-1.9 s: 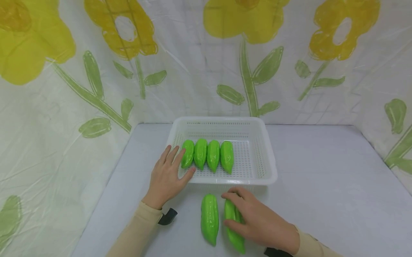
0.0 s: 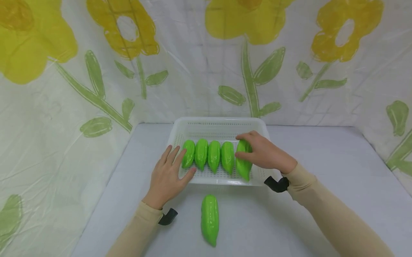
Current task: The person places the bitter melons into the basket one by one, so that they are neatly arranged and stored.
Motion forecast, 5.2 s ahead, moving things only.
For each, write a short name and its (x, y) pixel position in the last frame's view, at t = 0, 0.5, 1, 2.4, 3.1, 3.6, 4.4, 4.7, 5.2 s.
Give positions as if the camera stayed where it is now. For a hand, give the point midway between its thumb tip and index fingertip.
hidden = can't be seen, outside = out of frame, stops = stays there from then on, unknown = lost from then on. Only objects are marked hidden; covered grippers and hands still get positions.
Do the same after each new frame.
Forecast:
green bitter melon: (243, 160) (241, 152) (241, 154) (241, 159) stops
right hand: (234, 147) (232, 140) (230, 143) (229, 146) (228, 145) (228, 143) (235, 149) (234, 155) (226, 171)

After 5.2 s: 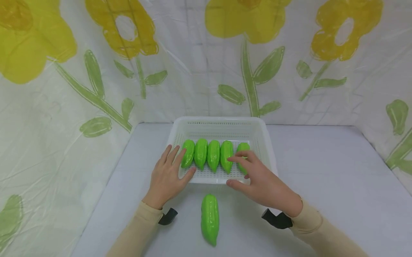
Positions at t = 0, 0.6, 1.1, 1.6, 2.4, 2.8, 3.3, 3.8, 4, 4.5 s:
green bitter melon: (210, 219) (210, 219) (210, 219) (210, 219) (210, 219) (210, 218) (210, 222) (218, 213) (224, 205) (228, 196)
right hand: (225, 171) (213, 199) (202, 213) (196, 208) (196, 208) (198, 208) (197, 210) (205, 199) (211, 191) (216, 181)

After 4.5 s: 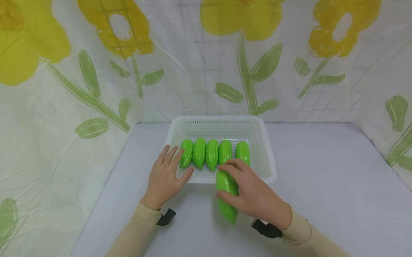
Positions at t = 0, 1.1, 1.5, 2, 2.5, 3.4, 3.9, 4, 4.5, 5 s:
green bitter melon: (227, 196) (242, 164) (243, 157) (244, 152) (244, 149) (247, 151) (251, 156) stops
right hand: (214, 181) (232, 151) (234, 146) (233, 141) (234, 138) (235, 142) (236, 146) (237, 147) (237, 148) (235, 139)

